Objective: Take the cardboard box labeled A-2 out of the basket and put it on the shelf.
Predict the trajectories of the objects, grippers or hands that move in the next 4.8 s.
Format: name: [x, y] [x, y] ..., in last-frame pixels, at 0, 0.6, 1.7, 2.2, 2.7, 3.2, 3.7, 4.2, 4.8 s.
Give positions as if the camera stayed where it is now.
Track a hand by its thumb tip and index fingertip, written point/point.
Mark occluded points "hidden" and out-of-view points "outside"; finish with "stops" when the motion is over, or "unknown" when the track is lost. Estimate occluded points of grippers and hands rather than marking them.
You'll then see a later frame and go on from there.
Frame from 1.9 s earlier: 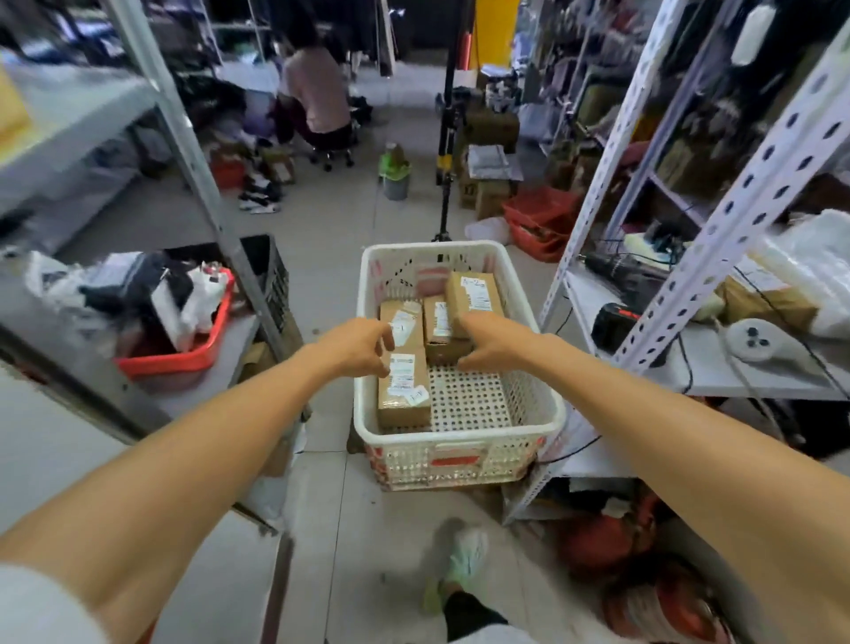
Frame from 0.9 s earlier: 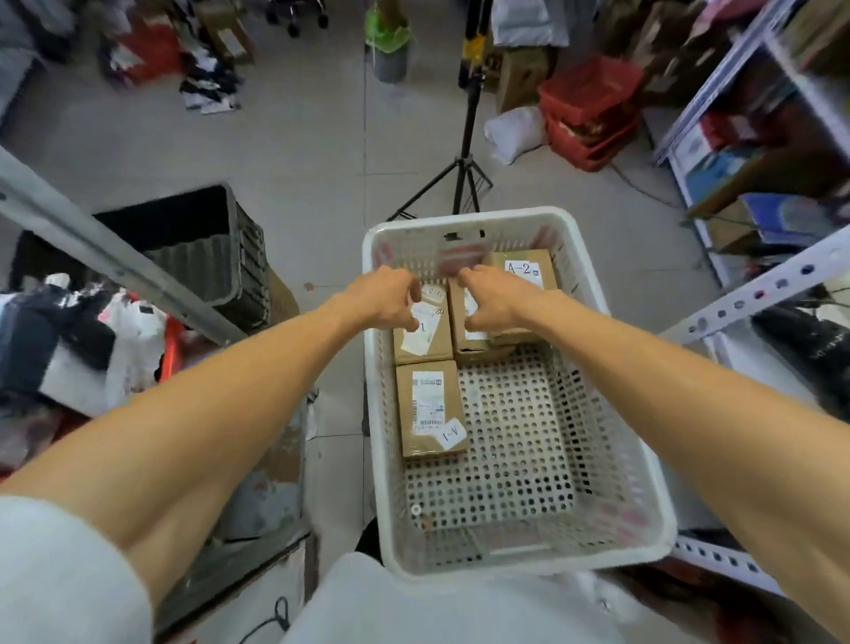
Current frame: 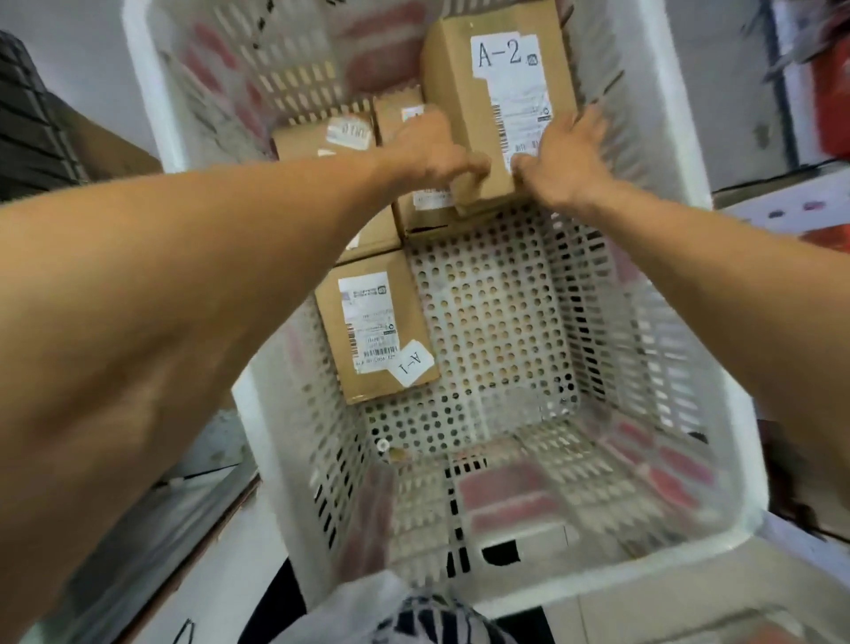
cardboard box labeled A-2: [502, 100] [433, 161] hidden hidden hidden hidden hidden outside outside
left hand: [492, 161]/[459, 136] [420, 226]/[359, 145] unknown
right hand: [517, 154]/[572, 109] [440, 220]/[493, 125] unknown

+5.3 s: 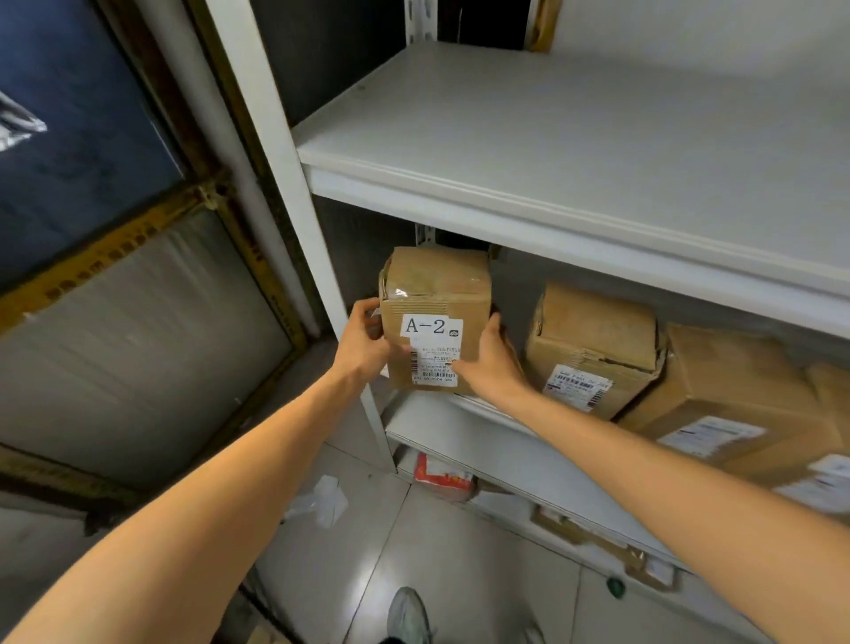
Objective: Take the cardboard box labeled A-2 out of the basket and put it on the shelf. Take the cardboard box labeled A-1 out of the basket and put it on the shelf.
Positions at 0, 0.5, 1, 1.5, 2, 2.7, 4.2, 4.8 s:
cardboard box labeled A-2: [434, 319] [458, 320] [464, 324] [458, 319] [458, 319] hidden hidden hidden
left hand: [412, 348]/[388, 307] [432, 353]/[410, 306] [443, 362]/[418, 312] [425, 426]/[402, 386] outside unknown
right hand: [448, 365]/[492, 308] [455, 387]/[505, 337] [481, 397]/[516, 359] [458, 429]/[455, 388] outside unknown

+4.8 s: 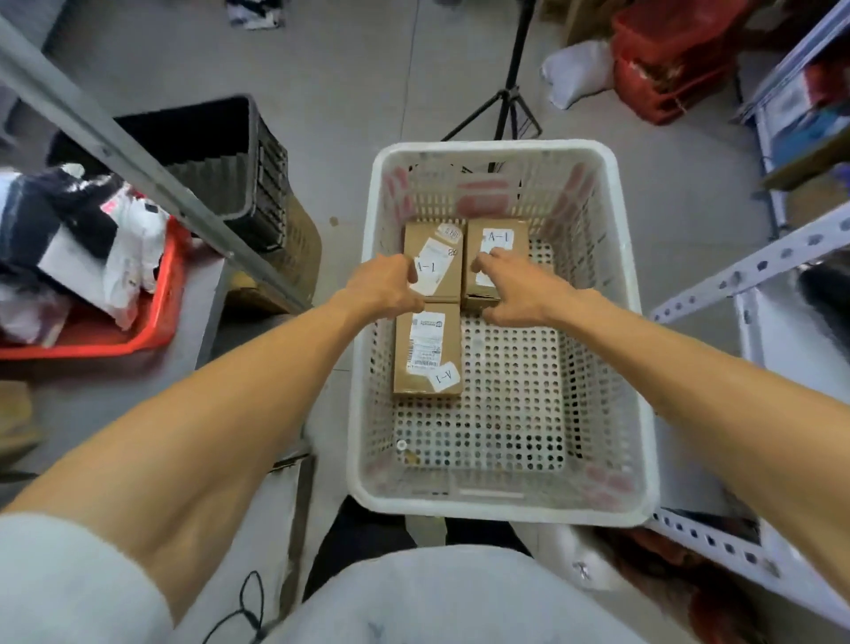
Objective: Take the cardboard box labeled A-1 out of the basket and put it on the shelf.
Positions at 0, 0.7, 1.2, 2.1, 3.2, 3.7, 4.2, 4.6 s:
cardboard box with upside-down A-1 label: [428, 349] [430, 337] [475, 348] [500, 284] outside outside hidden hidden
left hand: [424, 304]/[415, 277] [424, 342]/[401, 307] [462, 368]/[436, 315] [478, 314]/[457, 229] outside/[661, 466] outside unknown
right hand: [479, 308]/[472, 260] [443, 335]/[460, 312] [491, 361]/[508, 325] [505, 322]/[559, 262] outside unknown

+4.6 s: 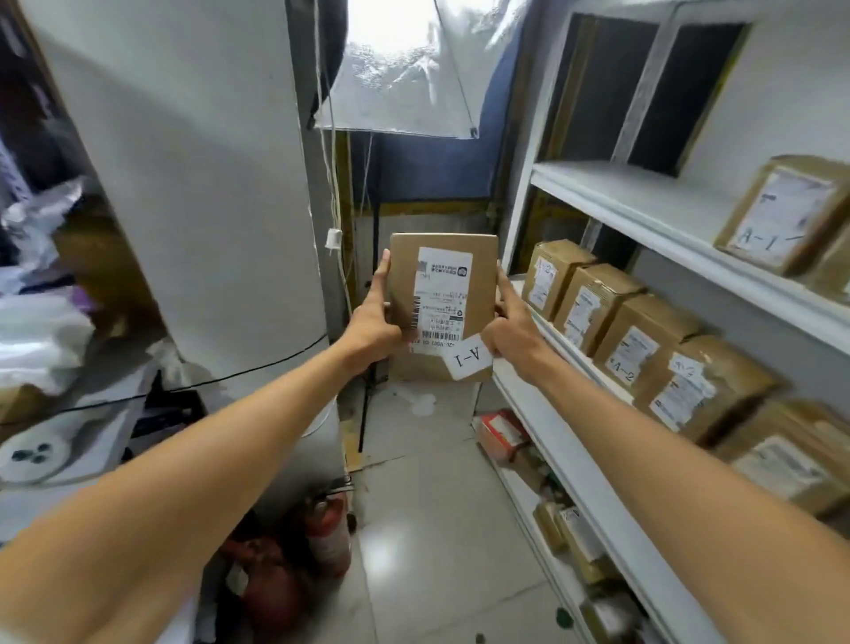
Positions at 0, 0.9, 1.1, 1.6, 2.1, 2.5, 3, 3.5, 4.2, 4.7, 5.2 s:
cardboard box with upside-down A-1 label: [441, 305] [641, 199] [660, 160] [683, 146] [688, 149] [692, 146] [700, 148] [705, 158] hidden hidden hidden
left hand: [416, 337]/[386, 249] [599, 232]/[607, 148] [613, 197]/[627, 121] [638, 181]/[658, 116] [649, 184]/[668, 133] [656, 184]/[677, 136] [657, 187]/[667, 144] [508, 200]/[509, 195] [193, 397]/[168, 396] outside unknown
right hand: [478, 336]/[494, 259] [643, 237]/[714, 177] [664, 204]/[735, 141] [686, 192]/[760, 141] [680, 198]/[756, 157] [667, 196]/[756, 159] [665, 187]/[680, 160] [526, 199]/[526, 183] [217, 362]/[185, 346] outside unknown

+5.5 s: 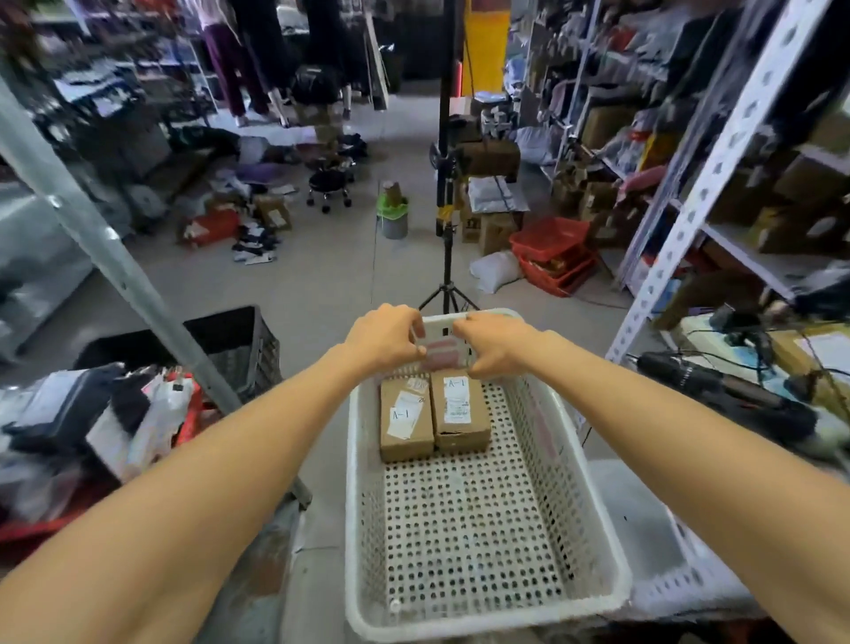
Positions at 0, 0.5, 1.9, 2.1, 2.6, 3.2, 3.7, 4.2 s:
cardboard box with upright A-1 label: [460, 408] [460, 408] [480, 429] [480, 429] [478, 397] [461, 232] [507, 210] hidden
left hand: [429, 351]/[422, 335] [437, 368]/[435, 358] [473, 437]/[458, 398] [472, 438]/[459, 397] [466, 412]/[451, 359] [435, 266]/[410, 167] [465, 292]/[415, 84] unknown
right hand: [468, 365]/[464, 345] [475, 379]/[470, 355] [475, 440]/[506, 418] [470, 445]/[501, 420] [473, 420]/[504, 378] [446, 284]/[523, 190] [497, 291]/[665, 107] unknown

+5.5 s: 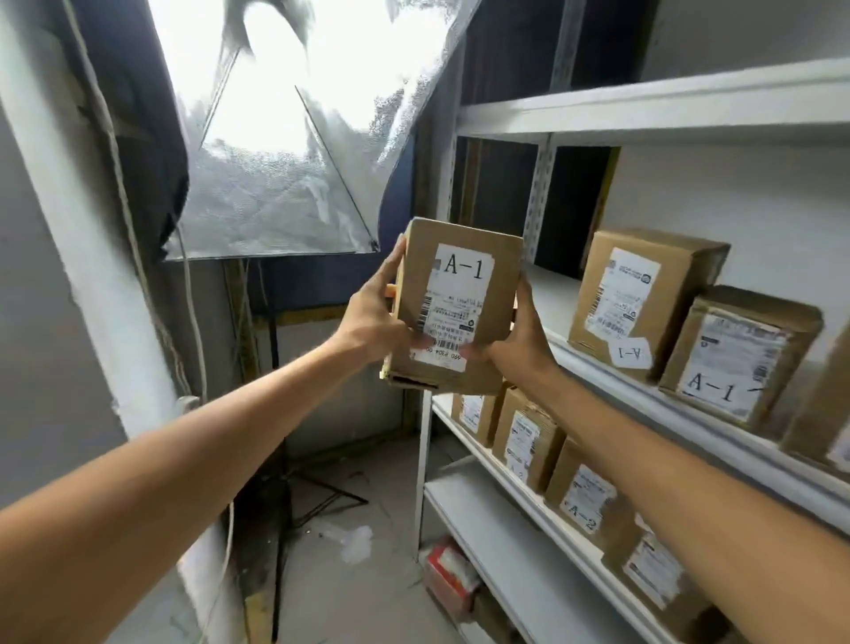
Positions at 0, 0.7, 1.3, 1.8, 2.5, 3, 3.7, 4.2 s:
cardboard box with upright A-1 label: [454, 305] [510, 253] [526, 254] [535, 255] [528, 260] [528, 260] hidden hidden
left hand: [432, 338]/[404, 237] [489, 279]/[481, 204] [510, 280]/[514, 234] [519, 284]/[526, 242] [470, 288]/[480, 268] [335, 347]/[328, 328] unknown
right hand: [456, 350]/[504, 268] [510, 290]/[566, 238] [527, 292]/[586, 250] [535, 294]/[591, 256] [493, 277]/[505, 255] [355, 346]/[350, 323] outside unknown

